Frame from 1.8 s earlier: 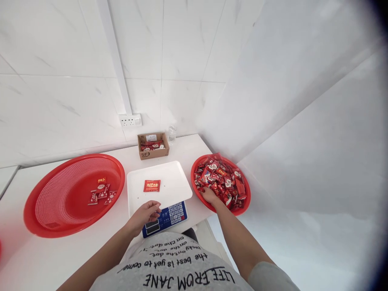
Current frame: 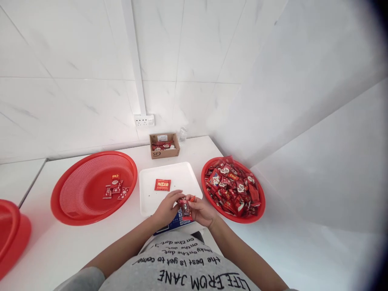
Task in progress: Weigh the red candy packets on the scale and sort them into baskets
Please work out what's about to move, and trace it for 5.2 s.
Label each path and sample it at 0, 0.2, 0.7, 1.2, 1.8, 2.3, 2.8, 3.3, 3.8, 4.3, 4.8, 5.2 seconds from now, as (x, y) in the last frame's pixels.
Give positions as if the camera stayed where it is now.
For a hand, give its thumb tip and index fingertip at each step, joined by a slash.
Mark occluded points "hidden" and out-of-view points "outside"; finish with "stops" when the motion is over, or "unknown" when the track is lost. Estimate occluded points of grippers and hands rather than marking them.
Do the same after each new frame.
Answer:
small red packet with white emblem: (181, 201) (174, 198) (164, 199) (166, 195) stops
small dark red candy packet: (186, 209) (186, 206) (177, 190) (173, 187) (179, 187) stops
small orange-red candy packet: (189, 197) (192, 197) (189, 191) (178, 198) (179, 204) (176, 206) (170, 189) (170, 178) (173, 177) stops
left hand: (180, 204)/(186, 196) (175, 202)/(177, 198) (161, 197)/(160, 191) (165, 197)/(169, 190) (177, 208)/(177, 201) (177, 203)/(175, 207) (170, 187)/(171, 189) (168, 175)/(168, 169) (169, 178)/(166, 170) (164, 184)/(162, 177) (159, 196)/(157, 189) (160, 197)/(160, 191)
right hand: (189, 202)/(188, 200) (188, 200)/(187, 196) (185, 188)/(183, 187) (180, 199)/(173, 189) (177, 208)/(174, 191) (176, 206)/(179, 214) (198, 196)/(196, 199) (217, 198)/(214, 199) (216, 198)/(214, 199) (214, 198)/(212, 195) (214, 199)/(211, 195) (211, 195)/(209, 196)

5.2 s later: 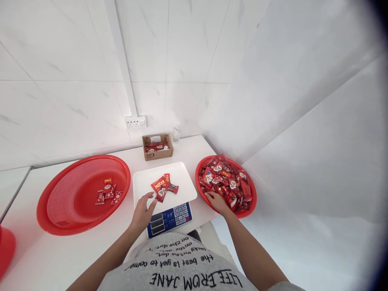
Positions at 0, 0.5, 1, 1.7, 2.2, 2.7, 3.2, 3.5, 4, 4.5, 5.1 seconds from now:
small crimson candy packet: hidden hidden (181, 200) (180, 209) (179, 206) (181, 189) (175, 180) stops
left hand: (155, 200)/(154, 193) (156, 200)/(156, 195) (176, 204)/(177, 204) (177, 208)/(176, 216) (176, 206)/(175, 213) (171, 207)/(170, 213) (166, 208)/(166, 213) (165, 207)/(164, 212) (162, 206)/(162, 211) (165, 209)/(164, 213) (165, 210)/(164, 213)
right hand: (205, 193)/(204, 195) (207, 194)/(206, 191) (183, 202)/(180, 194) (174, 208)/(179, 214) (173, 207)/(179, 211) (184, 189)/(181, 190) (179, 181)/(176, 176) (175, 185)/(172, 181) (204, 189)/(201, 188) (207, 194)/(205, 197) (205, 193)/(205, 195)

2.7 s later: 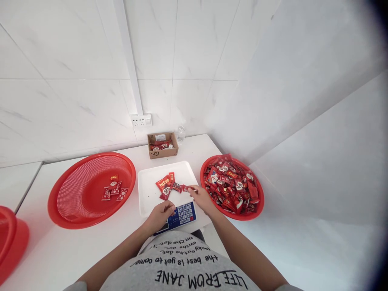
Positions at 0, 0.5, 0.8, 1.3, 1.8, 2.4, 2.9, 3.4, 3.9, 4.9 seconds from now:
small crimson candy packet: (186, 188) (179, 179) stops
left hand: (175, 206)/(175, 212) (171, 207)/(170, 211) (170, 206)/(169, 210) (167, 205)/(166, 210) (169, 208)/(168, 212) (169, 209)/(169, 212) (170, 210)/(170, 213) (170, 210)/(170, 214) (169, 205)/(172, 197) (182, 185)/(178, 175)
right hand: (188, 188)/(185, 189) (183, 180)/(181, 175) (180, 184)/(177, 180) (209, 189)/(206, 188) (212, 195)/(210, 197) (210, 193)/(209, 195) (212, 193)/(212, 199) (214, 194)/(212, 193) stops

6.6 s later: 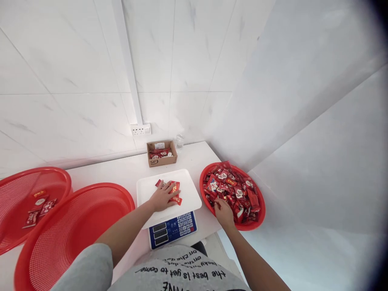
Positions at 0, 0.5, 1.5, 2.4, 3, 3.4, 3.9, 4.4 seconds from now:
large red packet with yellow lettering: (175, 187) (175, 188) (175, 188) (175, 188) (175, 192) (152, 188) (107, 194) (110, 194)
small orange-red candy packet: (177, 200) (175, 199) (175, 199) (175, 199) (177, 196) (155, 191) (133, 199) (112, 207)
left hand: (177, 203)/(180, 191) (134, 236)/(137, 211) (174, 195)/(171, 186) (162, 197)/(159, 183) (176, 196)/(178, 193) (153, 187)/(157, 183) (129, 200)/(124, 193) (155, 203)/(155, 199)
right hand: (217, 204)/(213, 202) (217, 204)/(213, 202) (217, 204)/(213, 202) (216, 204)/(213, 202) (217, 204)/(212, 203) (217, 204)/(213, 202) (213, 206)/(209, 200) (217, 191)/(217, 190)

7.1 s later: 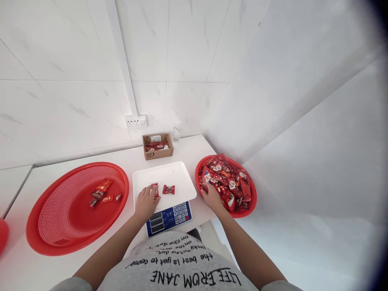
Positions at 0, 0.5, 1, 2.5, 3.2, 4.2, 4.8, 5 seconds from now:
large red packet with cartoon picture: hidden hidden hidden (174, 177) (174, 176) (164, 178) stops
small red and gold candy packet: hidden hidden hidden hidden hidden (170, 207) (160, 197) (161, 196)
left hand: (159, 196)/(159, 186) (165, 196)/(170, 189) (159, 201)/(159, 192) (167, 202)/(169, 189) (176, 193)/(178, 183) (171, 209)/(172, 210) (162, 200)/(161, 188) (164, 196)/(161, 184)
right hand: (202, 190)/(200, 184) (206, 197)/(204, 193) (213, 189)/(209, 187) (211, 198)/(209, 192) (209, 198)/(206, 195) (171, 214)/(165, 206) (175, 204)/(168, 194) (176, 203)/(170, 192)

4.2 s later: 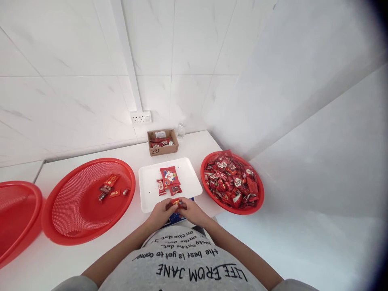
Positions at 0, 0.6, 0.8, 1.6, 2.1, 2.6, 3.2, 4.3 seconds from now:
small red and gold candy packet: (176, 203) (166, 192) (167, 191) (169, 190) (170, 190) (170, 190) (170, 190) hidden
small red candy packet: hidden hidden hidden hidden hidden hidden (197, 194) (177, 197)
left hand: (177, 204)/(178, 205) (168, 195)/(166, 184) (169, 192)/(166, 180) (176, 191)/(174, 178) (166, 204)/(165, 190) (162, 207)/(162, 194) (174, 205)/(175, 199) (171, 205)/(175, 205)
right hand: (177, 210)/(171, 202) (180, 200)/(173, 190) (181, 199)/(175, 188) (198, 190)/(195, 182) (213, 195)/(210, 194) (212, 191)/(210, 192) (198, 195)/(194, 188) (182, 197)/(175, 188)

